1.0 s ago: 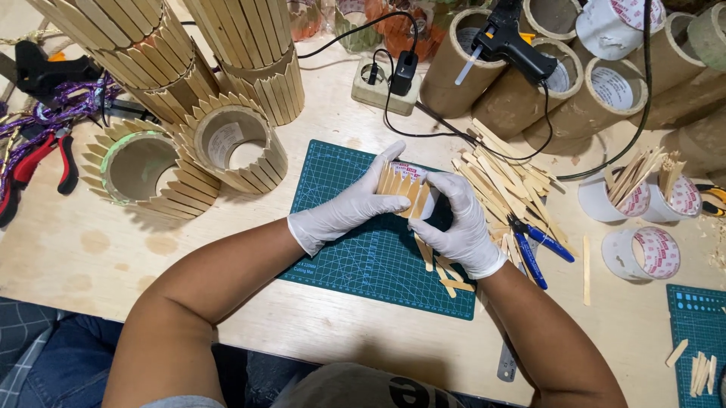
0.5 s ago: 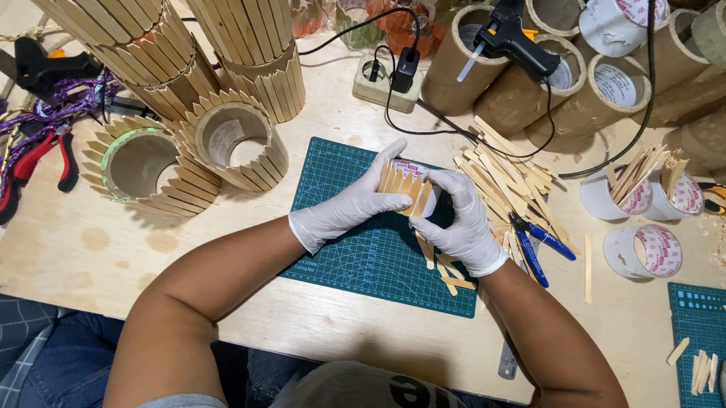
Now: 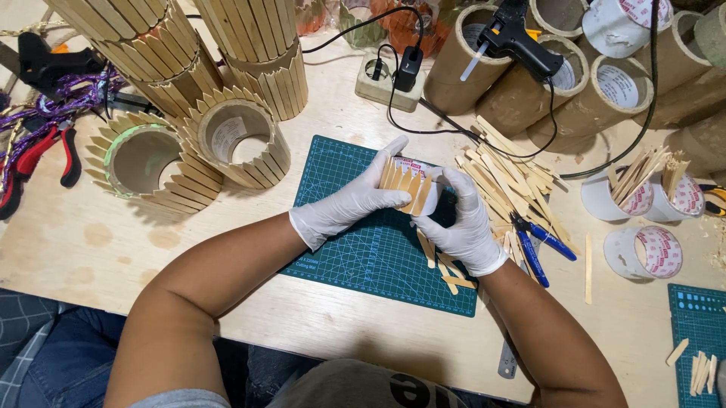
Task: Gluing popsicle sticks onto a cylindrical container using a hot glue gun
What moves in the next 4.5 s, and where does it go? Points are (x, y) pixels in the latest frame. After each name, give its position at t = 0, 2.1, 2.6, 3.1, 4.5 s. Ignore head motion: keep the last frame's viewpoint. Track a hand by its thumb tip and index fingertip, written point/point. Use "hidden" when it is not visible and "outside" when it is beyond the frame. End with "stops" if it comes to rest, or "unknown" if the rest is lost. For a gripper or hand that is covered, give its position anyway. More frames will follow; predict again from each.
black hot glue gun: (517, 37) hidden (519, 166) (473, 221) (480, 232)
left hand: (417, 206)/(406, 141) (417, 208)/(404, 137) (415, 201)/(399, 136) (401, 195)/(393, 134) (423, 221)/(405, 150)

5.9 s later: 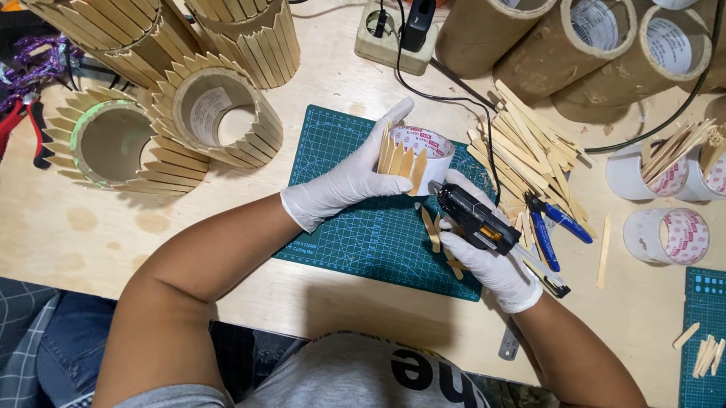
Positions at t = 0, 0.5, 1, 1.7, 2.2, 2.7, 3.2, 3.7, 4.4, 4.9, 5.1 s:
black hot glue gun: (476, 219) (477, 217) (474, 217) (470, 221) (555, 74) (547, 29) outside stops
pointed popsicle stick: (428, 223) (428, 223) (428, 223) (428, 223) (428, 223) (428, 223) (422, 219) (437, 200) (473, 154) (458, 143) (454, 147)
left hand: (412, 197)/(407, 106) (413, 198)/(408, 106) (411, 197)/(407, 106) (410, 195)/(398, 104) (404, 192)/(396, 101) (409, 190)/(399, 101) (406, 184)/(396, 97) (402, 182)/(397, 98) (407, 178)/(408, 109) stops
right hand: (438, 229)/(453, 170) (444, 222)/(453, 167) (443, 222)/(450, 169) (441, 225)/(457, 170) (535, 110)/(556, 75) unknown

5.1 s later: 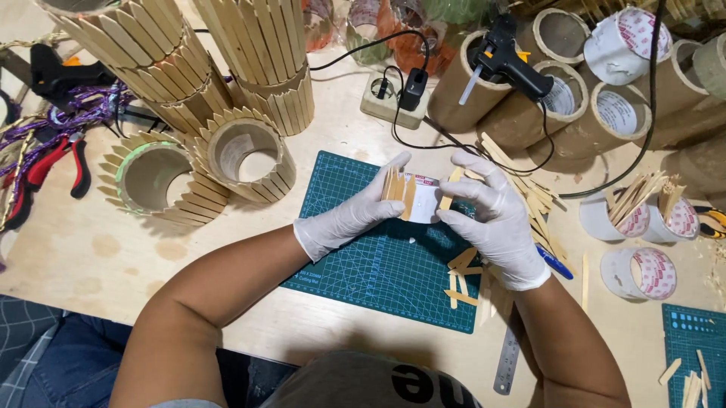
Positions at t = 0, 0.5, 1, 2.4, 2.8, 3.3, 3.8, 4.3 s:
pointed popsicle stick: (450, 189) (434, 201) (431, 207) (423, 211) stops
right hand: (439, 217)/(448, 179) (424, 227)/(435, 189) (424, 224)/(439, 188) (415, 228)/(424, 185) (413, 228)/(425, 184) (414, 227)/(430, 179) stops

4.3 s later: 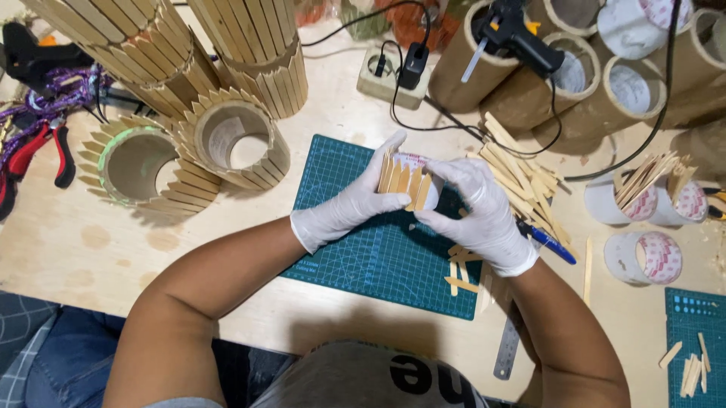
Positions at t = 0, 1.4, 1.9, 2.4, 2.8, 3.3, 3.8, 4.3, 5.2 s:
white tape-core ring with popsicle sticks: (408, 182) (409, 184) (415, 189) (412, 186) (410, 183) (415, 193) (419, 203) (417, 199) (408, 185)
black hot glue gun: (517, 36) (517, 36) (510, 23) (543, 63) (484, 208) (492, 219) (483, 226) (490, 224) (472, 225)
pointed popsicle stick: (422, 193) (415, 187) (418, 192) (414, 189) (409, 185) (423, 202) (423, 218) (426, 210) (410, 187)
left hand: (413, 204)/(402, 133) (415, 214)/(398, 134) (411, 214)/(401, 136) (408, 211)/(398, 134) (411, 214)/(399, 136) (420, 232)/(409, 146) (421, 246)/(419, 159) (420, 236)/(415, 152) (413, 210)/(399, 137)
right hand: (412, 212)/(429, 161) (409, 216)/(427, 159) (504, 52)/(534, 10) (545, 96)/(530, 87) (470, 231)/(468, 219) (459, 238)/(448, 210) (450, 247)/(448, 214) (459, 234)/(458, 204) (452, 241)/(442, 235)

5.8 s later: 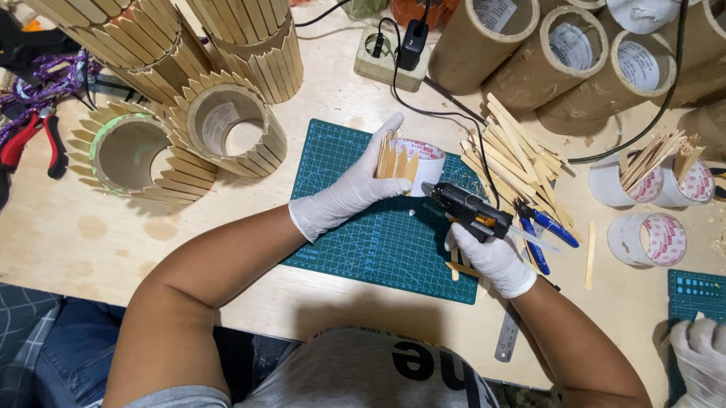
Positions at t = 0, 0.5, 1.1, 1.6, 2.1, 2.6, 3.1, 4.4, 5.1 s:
white tape-core ring with popsicle sticks: (411, 168) (411, 169) (411, 169) (410, 168) (411, 168) (410, 169) (408, 166) (409, 164) (417, 181)
black hot glue gun: (471, 210) (470, 211) (469, 211) (469, 211) (469, 209) (469, 211) (468, 208) (529, 25) (529, 25)
pointed popsicle stick: hidden hidden hidden hidden hidden hidden hidden (470, 203) (482, 173)
left hand: (414, 194)/(399, 119) (414, 197)/(398, 120) (413, 199)/(398, 121) (413, 198)/(399, 121) (413, 198)/(399, 121) (412, 197)/(397, 120) (415, 196)/(398, 118) (415, 195)/(393, 114) (412, 202)/(409, 133)
right hand: (452, 224)/(440, 220) (450, 223)/(440, 221) (446, 225)/(440, 221) (445, 223)/(440, 228) (445, 219)/(439, 222) (442, 222)/(438, 232) (450, 217)/(447, 226) (480, 208)/(477, 200) (480, 170)/(485, 162)

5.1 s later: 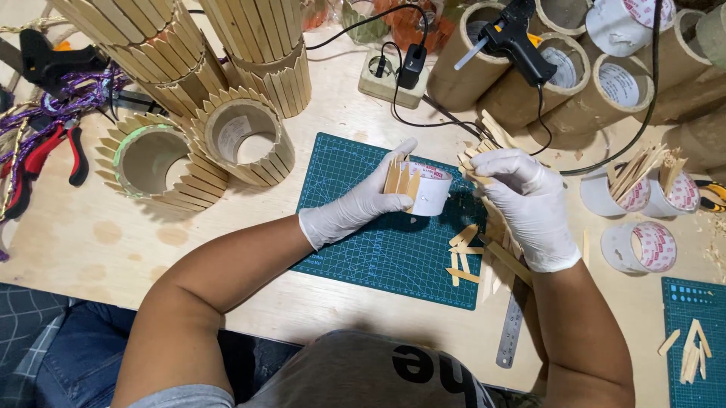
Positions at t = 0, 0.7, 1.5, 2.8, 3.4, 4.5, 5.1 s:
pointed popsicle stick: (479, 178) (468, 173) (517, 182) (459, 215) (439, 209) (432, 204) (428, 201)
left hand: (414, 207)/(410, 144) (415, 218)/(414, 149) (407, 205)/(408, 139) (409, 205)/(416, 152) (419, 221)/(418, 157) (420, 217)/(416, 152) (416, 212)/(413, 149)
right hand: (477, 176)/(481, 169) (477, 177)/(477, 164) (546, 191)/(513, 170) (479, 212)/(483, 198) (446, 197)/(446, 183) (440, 194)/(443, 171) (419, 224)/(434, 167)

